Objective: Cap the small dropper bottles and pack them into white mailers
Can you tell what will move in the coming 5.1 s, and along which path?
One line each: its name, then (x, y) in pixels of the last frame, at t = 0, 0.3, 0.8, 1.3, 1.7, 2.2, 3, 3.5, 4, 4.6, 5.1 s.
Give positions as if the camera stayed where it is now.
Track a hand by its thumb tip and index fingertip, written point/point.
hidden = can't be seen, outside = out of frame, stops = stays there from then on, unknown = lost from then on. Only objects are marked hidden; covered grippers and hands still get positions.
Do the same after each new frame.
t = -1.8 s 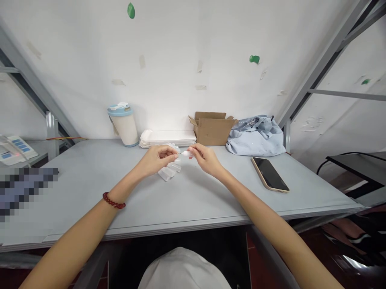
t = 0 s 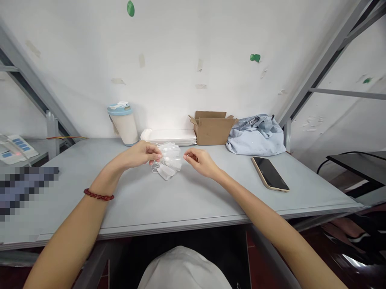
white padded mailer: (169, 134) (169, 134) (169, 134) (167, 134) (166, 134) (176, 132) (201, 151) (216, 147) (215, 148) (210, 149) (206, 154)
small translucent dropper bottle: hidden hidden hidden hidden hidden hidden hidden hidden (163, 151) (157, 138) (173, 147)
left hand: (162, 157)/(161, 163) (162, 160)/(156, 166) (155, 146)/(152, 152) (154, 145)/(153, 152) (140, 124)/(145, 138) (154, 140)/(151, 140) (176, 148)/(173, 158) (157, 147)/(156, 150) (164, 154)/(157, 161) (159, 137)/(154, 145) (173, 147)/(174, 150)
right hand: (184, 156)/(185, 159) (186, 156)/(185, 160) (191, 142)/(188, 142) (189, 137)/(187, 139) (192, 136)/(187, 139) (193, 142)/(193, 140) (185, 157)/(182, 137) (199, 147)/(196, 134) (198, 148)/(195, 136) (194, 152)/(191, 139) (187, 156)/(183, 141)

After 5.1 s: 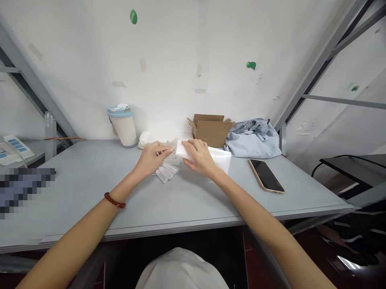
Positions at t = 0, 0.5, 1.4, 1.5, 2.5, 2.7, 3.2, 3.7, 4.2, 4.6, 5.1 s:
white padded mailer: (204, 156) (209, 153) (205, 153) (202, 156) (210, 150) (210, 150) (207, 153) (202, 156) (195, 160) (183, 158) (189, 152)
small translucent dropper bottle: hidden hidden hidden hidden (161, 150) (160, 150) (161, 145) (170, 148) hidden hidden hidden
left hand: (172, 149)/(173, 152) (163, 154)/(162, 155) (167, 147)/(165, 150) (172, 149)/(171, 150) unknown
right hand: (185, 158)/(181, 144) (193, 153)/(190, 141) (188, 156)/(184, 142) (187, 158)/(179, 145) (195, 150)/(192, 137) (194, 151)/(191, 138) (191, 155)/(187, 142) (185, 159)/(179, 145) (180, 165)/(172, 151) (176, 165)/(170, 149) (189, 153)/(179, 148)

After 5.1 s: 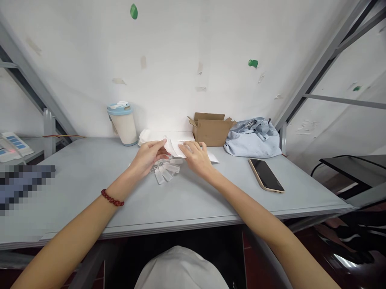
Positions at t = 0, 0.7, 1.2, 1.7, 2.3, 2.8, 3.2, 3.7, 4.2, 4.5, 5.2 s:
white padded mailer: (190, 151) (205, 148) (209, 151) (210, 154) (208, 152) (190, 156) stops
white padded mailer: (166, 135) (166, 135) (166, 135) (166, 135) (166, 135) (170, 135) (178, 136) (178, 138) (200, 152) (202, 150) (206, 152)
left hand: (169, 140)/(171, 147) (182, 146)/(179, 152) (186, 154)/(185, 150) unknown
right hand: (189, 152)/(179, 147) (194, 141)/(194, 132) (205, 157)/(197, 149) (208, 157)/(200, 151) (201, 156)/(200, 151) (197, 158)/(197, 145) (193, 149)/(189, 144) (200, 146)/(194, 143) (183, 164)/(184, 138) (190, 155)/(185, 141) (194, 154)/(191, 142)

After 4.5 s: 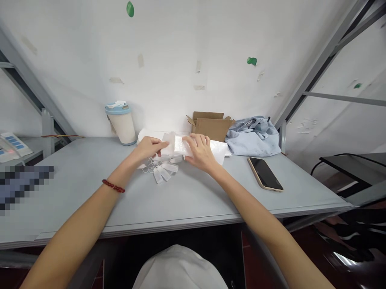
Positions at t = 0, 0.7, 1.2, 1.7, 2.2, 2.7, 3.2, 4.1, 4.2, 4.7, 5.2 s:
white padded mailer: (200, 149) (204, 151) (203, 152) (202, 152) (203, 153) (209, 150) (209, 151) (205, 150) (209, 149) (211, 149) (212, 148)
small translucent dropper bottle: hidden (149, 155) (162, 140) (163, 144) (173, 148) hidden hidden hidden hidden hidden hidden
small translucent dropper bottle: hidden hidden hidden hidden hidden (170, 159) (166, 147) (172, 144) hidden hidden hidden
left hand: (169, 144)/(163, 152) (152, 153)/(151, 152) (169, 143)/(163, 137) (164, 141)/(160, 137) (174, 146)/(176, 152) (169, 161)/(168, 164) (163, 146)/(163, 150) (169, 143)/(171, 145) (168, 145)/(170, 145) (174, 159)/(173, 157) (175, 154)/(175, 152)
right hand: (189, 155)/(184, 140) (193, 153)/(190, 141) (189, 155)/(187, 141) (188, 155)/(186, 142) (189, 154)/(187, 141) (196, 150)/(194, 139) (195, 150)/(194, 139) (191, 152)/(188, 140) (196, 149)/(193, 139) (198, 149)/(195, 139) (199, 147)/(197, 138)

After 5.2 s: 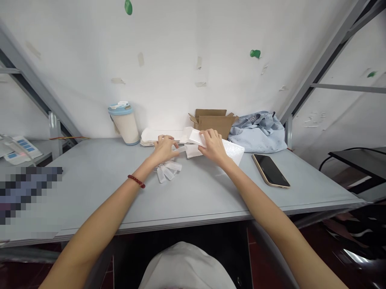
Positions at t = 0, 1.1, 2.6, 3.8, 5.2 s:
white padded mailer: (215, 145) (206, 148) (195, 151) (194, 147) (210, 146)
small translucent dropper bottle: (180, 149) (174, 142) hidden hidden hidden
left hand: (178, 153)/(178, 150) (173, 141)/(173, 142) (178, 152)/(176, 151) (171, 137)/(174, 141) (185, 147)/(186, 144)
right hand: (202, 145)/(199, 136) (194, 151)/(190, 140) (186, 158)/(185, 142) (194, 151)/(183, 142) (204, 153)/(201, 146)

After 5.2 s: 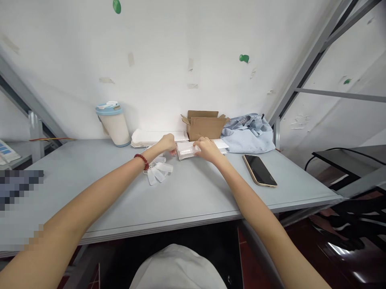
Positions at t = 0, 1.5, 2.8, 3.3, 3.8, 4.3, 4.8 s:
white padded mailer: (160, 136) (159, 135) (167, 142) (197, 160) (201, 156) (207, 155) (206, 155)
small translucent dropper bottle: hidden hidden hidden hidden hidden (166, 168) (160, 141)
left hand: (178, 149)/(178, 146) (163, 138)/(162, 140) (145, 140)/(145, 136) (174, 154)/(174, 146) (167, 149)/(164, 152) (167, 170)/(173, 167) (163, 144)/(163, 138)
right hand: (196, 154)/(194, 147) (187, 150)/(190, 141) (187, 153)/(183, 140) (173, 168)/(173, 139) (181, 157)/(177, 140) (186, 152)/(184, 139) (186, 152)/(183, 141)

